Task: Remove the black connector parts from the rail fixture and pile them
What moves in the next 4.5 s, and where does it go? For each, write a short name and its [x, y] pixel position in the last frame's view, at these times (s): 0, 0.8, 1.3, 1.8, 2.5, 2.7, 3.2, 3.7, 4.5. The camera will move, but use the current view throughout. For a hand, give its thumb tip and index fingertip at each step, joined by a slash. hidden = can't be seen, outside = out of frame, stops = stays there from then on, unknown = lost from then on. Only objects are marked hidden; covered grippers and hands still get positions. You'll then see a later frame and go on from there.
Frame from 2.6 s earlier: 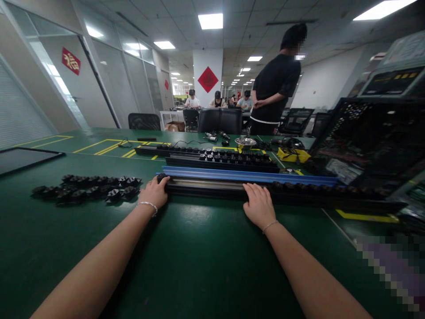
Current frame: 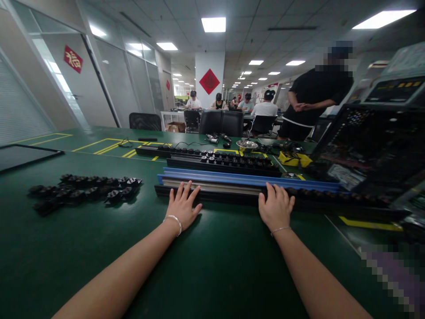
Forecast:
black connector part: [264, 190] [255, 190] [249, 189] [243, 188] [238, 187] [237, 187] [229, 187] [227, 186] [212, 185]
left hand: [199, 204]/[199, 186] [203, 208]/[201, 187] [206, 207]/[205, 188] [224, 206]/[235, 194] [230, 197]/[244, 188] [231, 198]/[243, 189] [230, 197]/[235, 190] [230, 197]/[232, 188] [215, 195]/[217, 186]
right hand: [263, 194]/[267, 184] [253, 196]/[255, 184] [249, 198]/[250, 184] [245, 202]/[245, 184] [251, 204]/[249, 187] stops

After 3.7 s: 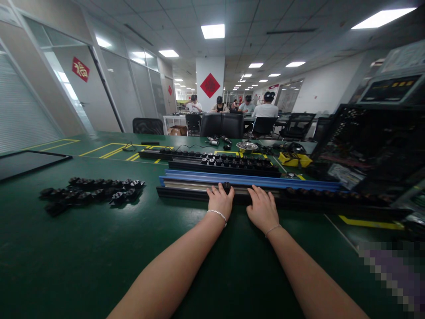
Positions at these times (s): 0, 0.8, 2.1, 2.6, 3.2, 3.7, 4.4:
black connector part: [226, 187] [212, 186] [186, 183] [180, 183] [171, 182] [165, 182] [160, 181]
left hand: [229, 197]/[232, 188] [214, 195]/[217, 187] [187, 192]/[191, 184] [179, 193]/[185, 183] [171, 193]/[176, 182] [165, 194]/[171, 182] [163, 195]/[166, 178]

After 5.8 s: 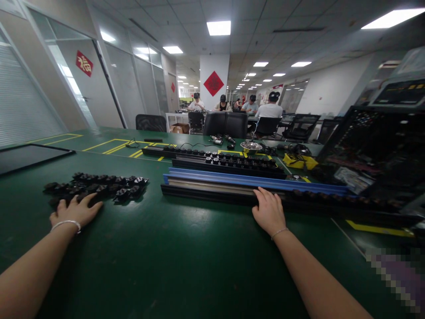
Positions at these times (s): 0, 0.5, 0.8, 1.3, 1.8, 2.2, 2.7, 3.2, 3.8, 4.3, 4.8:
black connector part: [296, 194] [296, 194] [294, 192] [291, 193] [286, 194] [283, 194] [276, 193] [270, 192] [263, 191] [252, 189] [243, 188]
left hand: [103, 201]/[93, 192] [137, 177]/[137, 168] [200, 193]/[199, 178] [199, 203]/[196, 185] [201, 201]/[200, 187] [202, 201]/[200, 187] [203, 199]/[201, 187] [201, 200]/[201, 187] [201, 200]/[201, 187] [201, 200]/[200, 187] [207, 203]/[209, 188]
right hand: [259, 205]/[255, 191] [262, 201]/[259, 190] [280, 196]/[286, 188] [279, 197]/[287, 190] [280, 197]/[283, 190] [279, 197]/[280, 190] [275, 197]/[276, 188] [270, 197]/[271, 186] [263, 198]/[265, 186] [256, 200]/[256, 188] [251, 204]/[248, 189]

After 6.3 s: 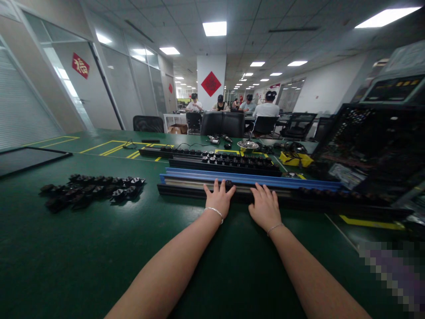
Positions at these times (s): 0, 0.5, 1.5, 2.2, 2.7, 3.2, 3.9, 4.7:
black connector part: [228, 184] [219, 184] [198, 181] [184, 181] [176, 180] [169, 179] [163, 179] [141, 177]
left hand: [228, 198]/[235, 186] [218, 198]/[225, 185] [195, 195]/[204, 183] [182, 194]/[190, 181] [173, 193]/[182, 180] [167, 193]/[175, 180] [162, 193]/[170, 178] [148, 189]/[149, 174]

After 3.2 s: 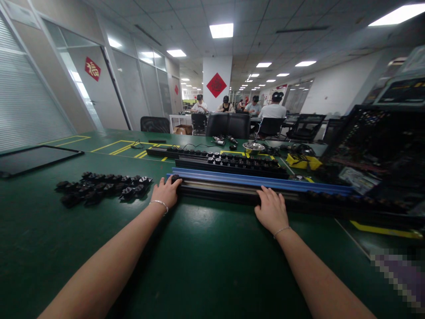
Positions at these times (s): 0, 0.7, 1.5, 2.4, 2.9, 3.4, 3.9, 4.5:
black connector part: [176, 179] [170, 179] [149, 176] [120, 194] [110, 203] stops
black connector part: [312, 196] [312, 196] [312, 196] [312, 196] [307, 194] [302, 196] [299, 195] [293, 193]
left hand: [174, 193]/[181, 180] [169, 192]/[177, 178] [156, 188]/[157, 174] [127, 192]/[118, 188] [199, 192]/[198, 181] [195, 196]/[191, 182] [196, 198]/[195, 184] [195, 199]/[195, 185]
right hand: [261, 204]/[258, 192] [260, 205]/[257, 192] [261, 204]/[257, 192] [261, 204]/[258, 192] [293, 196]/[303, 186] [295, 198]/[301, 188] [294, 198]/[300, 189] [288, 197]/[293, 187]

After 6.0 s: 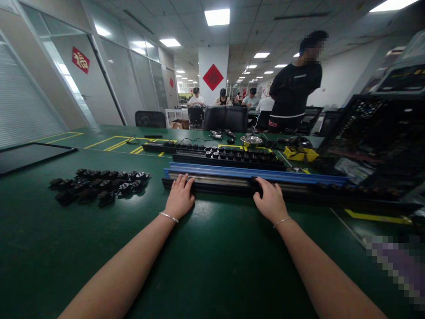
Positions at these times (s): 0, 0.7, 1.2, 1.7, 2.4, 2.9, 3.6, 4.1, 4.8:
black connector part: [255, 183] [250, 182] [247, 182] [241, 181] [239, 179] [228, 179] [211, 177] [201, 176] [184, 174]
left hand: [190, 195]/[194, 179] [190, 194]/[193, 179] [197, 196]/[202, 179] [215, 194]/[225, 182] [235, 190]/[246, 182] [227, 188]/[234, 182] [208, 188]/[217, 179] [197, 188]/[206, 178] [183, 189]/[189, 176]
right hand: [258, 193]/[254, 179] [254, 194]/[251, 179] [252, 195]/[248, 179] [248, 198]/[243, 178] [257, 197]/[253, 180] stops

